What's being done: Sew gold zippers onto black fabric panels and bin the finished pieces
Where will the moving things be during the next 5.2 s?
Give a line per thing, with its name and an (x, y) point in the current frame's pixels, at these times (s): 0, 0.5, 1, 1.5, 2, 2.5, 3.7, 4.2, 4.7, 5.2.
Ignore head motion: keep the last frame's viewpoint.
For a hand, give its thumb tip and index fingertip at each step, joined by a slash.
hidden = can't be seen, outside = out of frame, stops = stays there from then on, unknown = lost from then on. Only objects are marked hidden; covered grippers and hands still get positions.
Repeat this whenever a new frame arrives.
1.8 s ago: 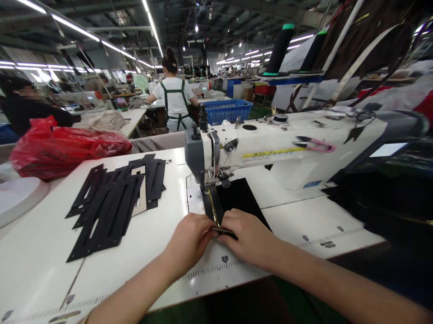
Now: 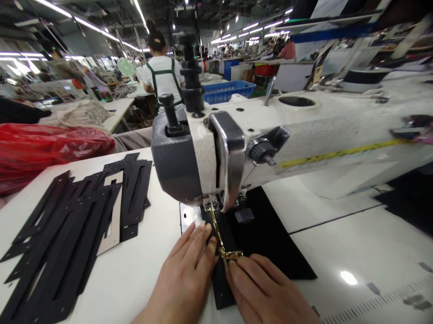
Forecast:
black fabric panel with gold zipper and slotted trim: (257, 241) (251, 227) (251, 219) (246, 217) (239, 215) (241, 218) (247, 208) (243, 212) (244, 210) (239, 208)
left hand: (213, 257)/(220, 245) (210, 239)/(217, 231) (206, 232)/(215, 225) (205, 231)/(214, 224) (205, 233)/(218, 226) (205, 234)/(221, 228) (210, 234)/(220, 228) (210, 240)/(212, 233) (209, 243)/(217, 235) (207, 241)/(214, 230)
right hand: (237, 282)/(221, 276) (231, 257)/(222, 263) (226, 238)/(217, 243) (224, 237)/(211, 234) (217, 212)/(217, 215) (217, 211)/(218, 214) (217, 198)/(223, 199) (223, 250)/(214, 233) (222, 241)/(213, 234) (223, 234)/(213, 224)

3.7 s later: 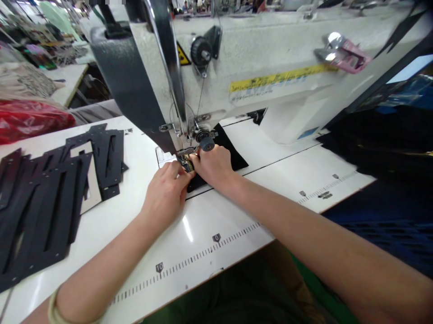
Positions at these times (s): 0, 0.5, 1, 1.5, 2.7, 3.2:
black fabric panel with gold zipper and slotted trim: (216, 157) (211, 158) (212, 156) (208, 155) (199, 159) (201, 156)
left hand: (185, 180)/(195, 176) (185, 184)/(187, 180) (184, 185)/(191, 180) (182, 185)/(188, 177) (178, 173)/(185, 172) (178, 170)/(183, 171)
right hand: (190, 153)/(197, 156) (196, 189)/(188, 179) (195, 183)/(187, 180) (196, 177)/(187, 172) (193, 163)/(189, 169) (192, 164)/(185, 167)

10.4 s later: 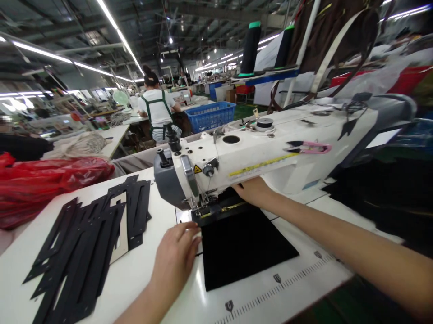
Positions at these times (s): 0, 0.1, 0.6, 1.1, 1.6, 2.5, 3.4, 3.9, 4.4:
black fabric panel with gold zipper and slotted trim: (242, 238) (239, 238) (242, 234) (242, 237) (245, 245) (243, 235) (238, 230) (234, 211) (242, 231)
left hand: (202, 238)/(206, 232) (194, 233)/(198, 226) (194, 232)/(203, 227) (192, 233)/(201, 225) (195, 229)/(201, 224) (193, 223)/(199, 222) (191, 224)/(198, 222) (185, 222)/(192, 216) (197, 274)/(198, 250)

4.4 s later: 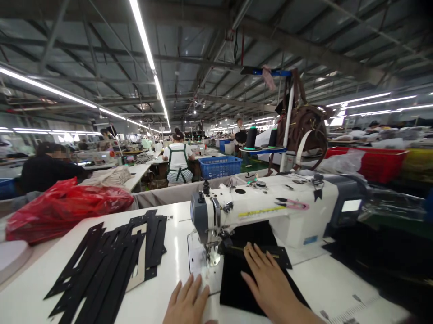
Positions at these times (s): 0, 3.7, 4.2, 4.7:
black slotted trim strip: hidden outside (170, 305) (170, 307)
left hand: (206, 320)/(209, 290) outside/(164, 319) outside/(168, 305) outside/(168, 306)

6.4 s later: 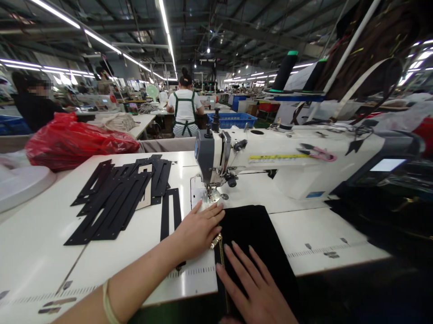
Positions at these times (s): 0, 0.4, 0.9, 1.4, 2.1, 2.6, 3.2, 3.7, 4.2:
black fabric panel with gold zipper: (252, 261) (252, 261) (252, 253) (247, 245) (244, 229) (247, 218) (247, 225) (244, 222) (240, 214)
black slotted trim strip: (172, 223) (172, 223) (174, 228) (188, 254) (214, 232) (209, 222) (210, 231) (213, 226) (214, 220)
left hand: (219, 229)/(229, 214) (216, 250)/(227, 213) (191, 267)/(193, 207) (169, 270)/(185, 251) (208, 223)/(215, 219) unknown
right hand: (221, 315)/(217, 266) (223, 319)/(220, 264) (225, 255)/(215, 230) (226, 229)/(214, 217) (227, 221)/(215, 206) (219, 220)/(213, 204) (225, 225)/(215, 206) (229, 231)/(211, 211) (230, 223)/(211, 207)

